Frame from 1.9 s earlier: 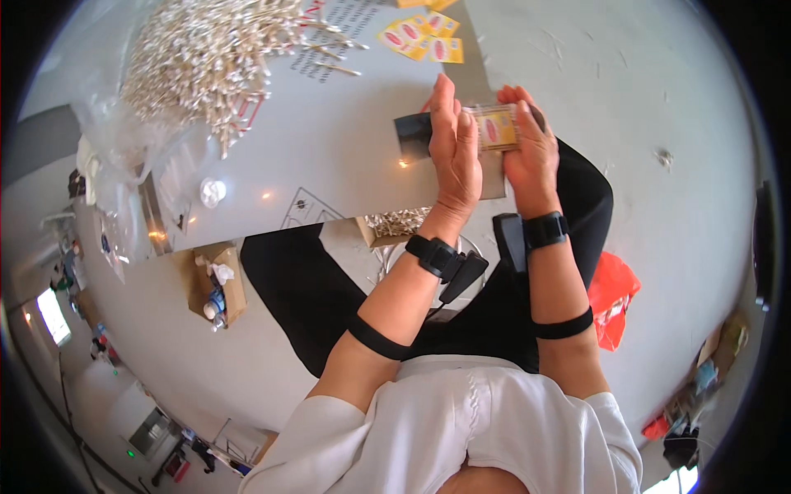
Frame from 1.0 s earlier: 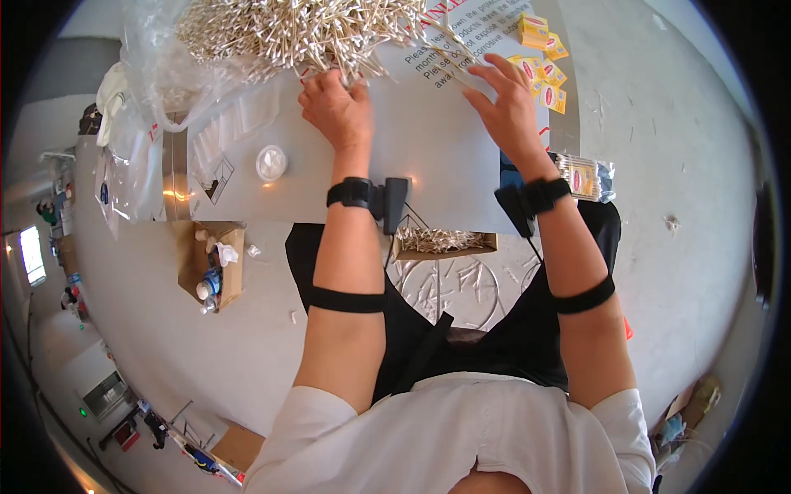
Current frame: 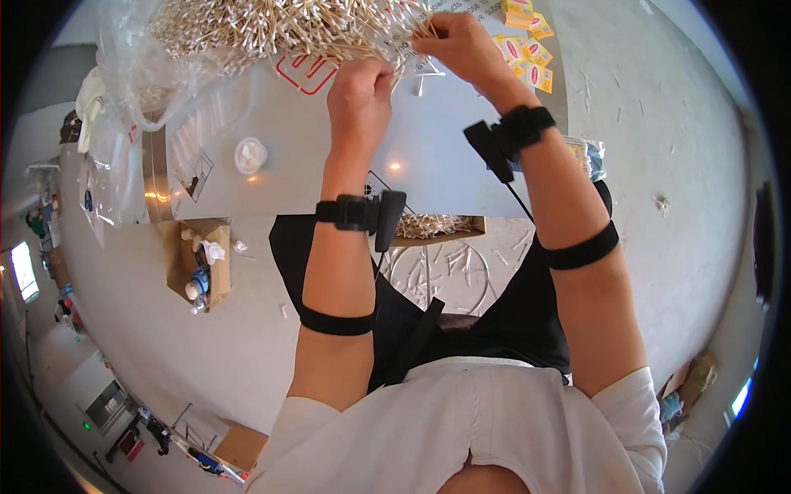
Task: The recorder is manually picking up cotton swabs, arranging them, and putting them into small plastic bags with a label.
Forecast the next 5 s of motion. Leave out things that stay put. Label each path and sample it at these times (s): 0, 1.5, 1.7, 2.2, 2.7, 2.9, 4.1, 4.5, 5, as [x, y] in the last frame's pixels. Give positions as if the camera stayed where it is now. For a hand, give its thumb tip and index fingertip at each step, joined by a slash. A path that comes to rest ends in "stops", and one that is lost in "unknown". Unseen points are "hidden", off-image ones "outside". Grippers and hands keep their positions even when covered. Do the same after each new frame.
bunch of wooden cotton swabs: [398, 52] [456, 94] [449, 94] [455, 93] [444, 125] [453, 123] [452, 140] stops
left hand: [386, 80]/[387, 75] [395, 158]/[382, 145] [391, 143]/[374, 115] [397, 140]/[397, 134] [444, 141]/[439, 105] [444, 143]/[444, 103] [424, 149]/[440, 131] stops
right hand: [415, 42]/[428, 42] [498, 93]/[513, 80] [465, 101]/[488, 77] [458, 110]/[474, 78] [460, 118]/[451, 106] [485, 118]/[461, 99] [466, 98]/[467, 99] [487, 111]/[489, 115] [461, 55]/[472, 57]

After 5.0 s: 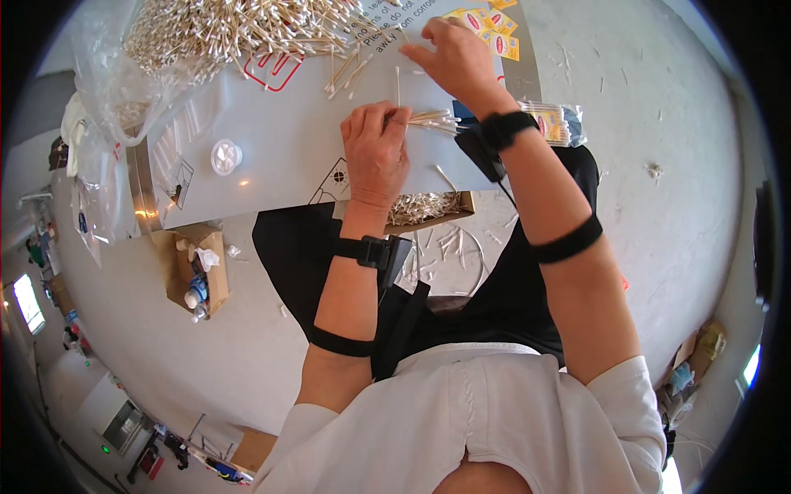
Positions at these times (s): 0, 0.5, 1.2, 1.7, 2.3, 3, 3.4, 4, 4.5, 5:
bunch of wooden cotton swabs: [424, 119] [427, 122] [412, 116] [420, 115] [416, 110] [424, 112] [422, 114] [413, 104] [416, 105] [420, 106]
left hand: [399, 129]/[411, 110] [403, 133]/[411, 116] [404, 128]/[413, 115] [402, 128]/[407, 116] [407, 126]/[409, 117] [405, 126]/[404, 105] [383, 101]/[368, 70] [434, 121]/[404, 71] unknown
right hand: [422, 35]/[434, 36] [454, 71]/[457, 71] [394, 96]/[400, 89] [388, 64]/[387, 60] [371, 61]/[365, 62] [467, 160]/[476, 130] [457, 140]/[465, 111] [446, 151]/[456, 141] [444, 177]/[447, 175] [480, 115]/[475, 103]

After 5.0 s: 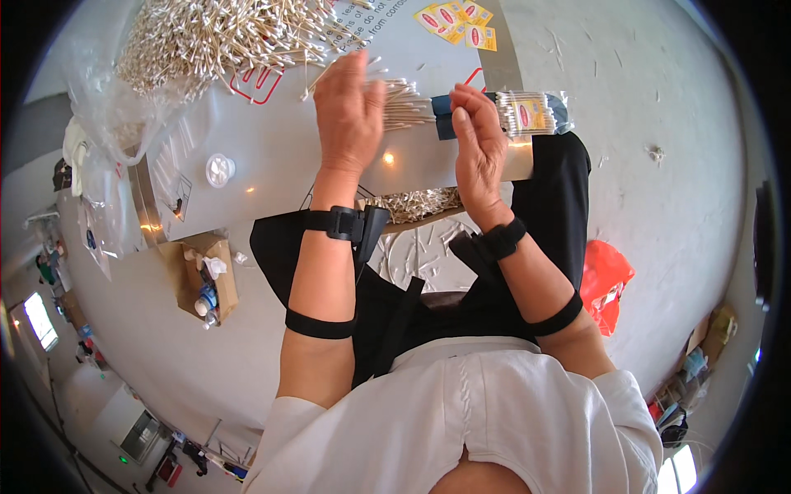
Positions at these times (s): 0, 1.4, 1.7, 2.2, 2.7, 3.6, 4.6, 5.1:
left hand: [396, 88]/[375, 53] [360, 81]/[353, 59] [411, 98]/[381, 61] [452, 119]/[411, 72] [418, 98]/[377, 59] [345, 104]/[334, 82] [376, 120]/[375, 108] [381, 82]/[379, 78]
right hand: [460, 109]/[454, 97] [443, 63]/[425, 50] [448, 71]/[443, 64] [470, 68]/[450, 65] [451, 40]/[429, 32] [415, 69]/[420, 65] [427, 184]/[434, 182] [419, 174]/[425, 173]

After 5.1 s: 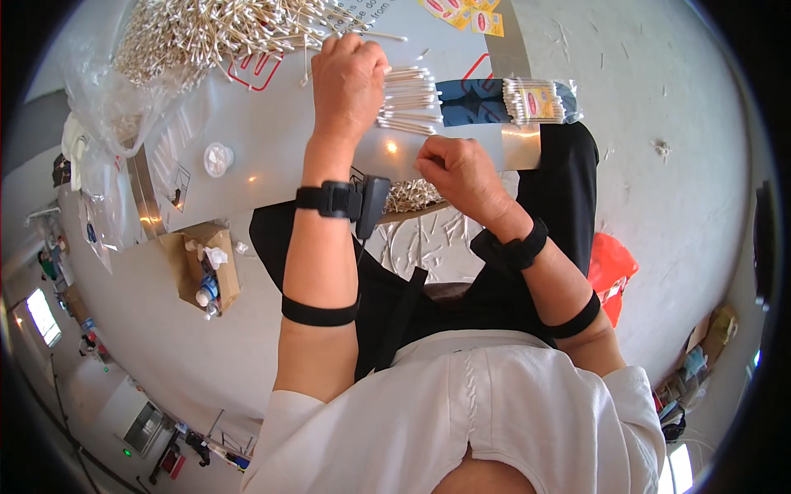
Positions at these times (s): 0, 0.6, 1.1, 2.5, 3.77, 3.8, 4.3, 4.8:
left hand: [383, 69]/[380, 64] [362, 93]/[360, 85] [364, 87]/[364, 85] [359, 128]/[360, 116] [349, 108]/[328, 76] [339, 103]/[319, 73] [344, 62]/[342, 32] [335, 59]/[339, 32]
right hand: [422, 162]/[428, 162] [441, 75]/[443, 74] [438, 71]/[437, 70] [429, 184]/[427, 162] [470, 89]/[464, 62] [476, 84]/[467, 59] [456, 43]/[441, 22] [467, 37]/[448, 24]

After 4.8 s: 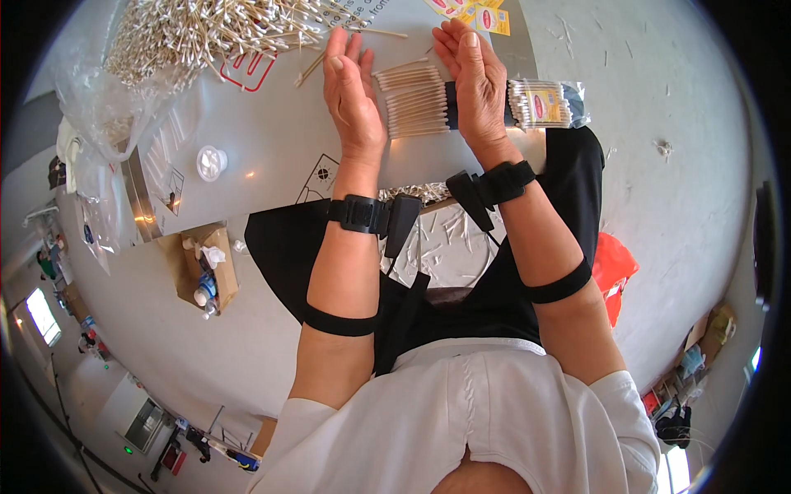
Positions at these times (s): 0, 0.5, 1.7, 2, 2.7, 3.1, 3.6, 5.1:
left hand: [331, 58]/[336, 29] [347, 64]/[348, 47] [336, 79]/[345, 48] [319, 141]/[311, 119] [453, 139]/[400, 78] [452, 143]/[404, 87] [409, 94]/[387, 51] [394, 137]/[345, 91]
right hand: [472, 36]/[452, 21] [411, 45]/[408, 42] [460, 65]/[448, 44] [504, 127]/[495, 111] [487, 158]/[479, 149] [485, 156]/[478, 147] [443, 176]/[427, 167] [479, 114]/[472, 109]

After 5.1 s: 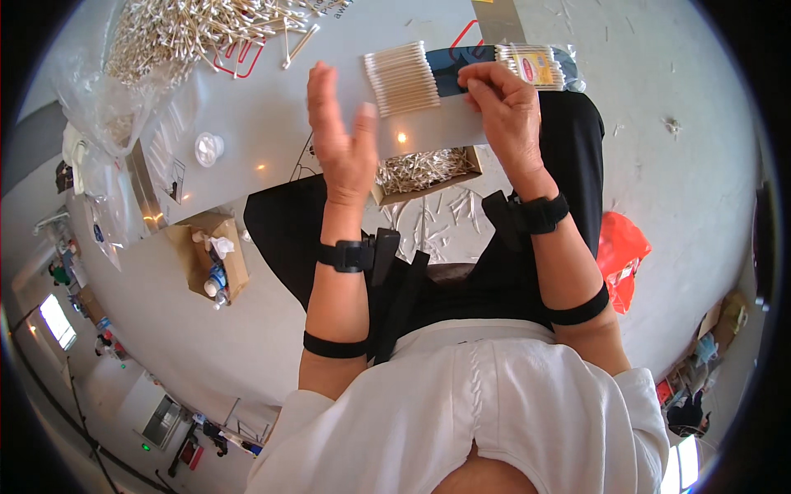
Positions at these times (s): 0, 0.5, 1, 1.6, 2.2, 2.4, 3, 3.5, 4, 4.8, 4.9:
bunch of wooden cotton swabs: [400, 79] [402, 77] [401, 77] [402, 79] [401, 79] [402, 80] [402, 80] [404, 80] [407, 88] [410, 94] [409, 95]
left hand: [382, 107]/[330, 66] [453, 137]/[402, 67] unknown
right hand: [469, 81]/[462, 77] [454, 99]/[445, 91] [450, 101]/[444, 94] [450, 103]/[445, 94] [449, 98]/[444, 86] [449, 96]/[441, 79] [444, 91]/[439, 76] [439, 74]/[434, 58] [438, 64]/[430, 54] [443, 103]/[428, 67] [442, 107]/[422, 74]

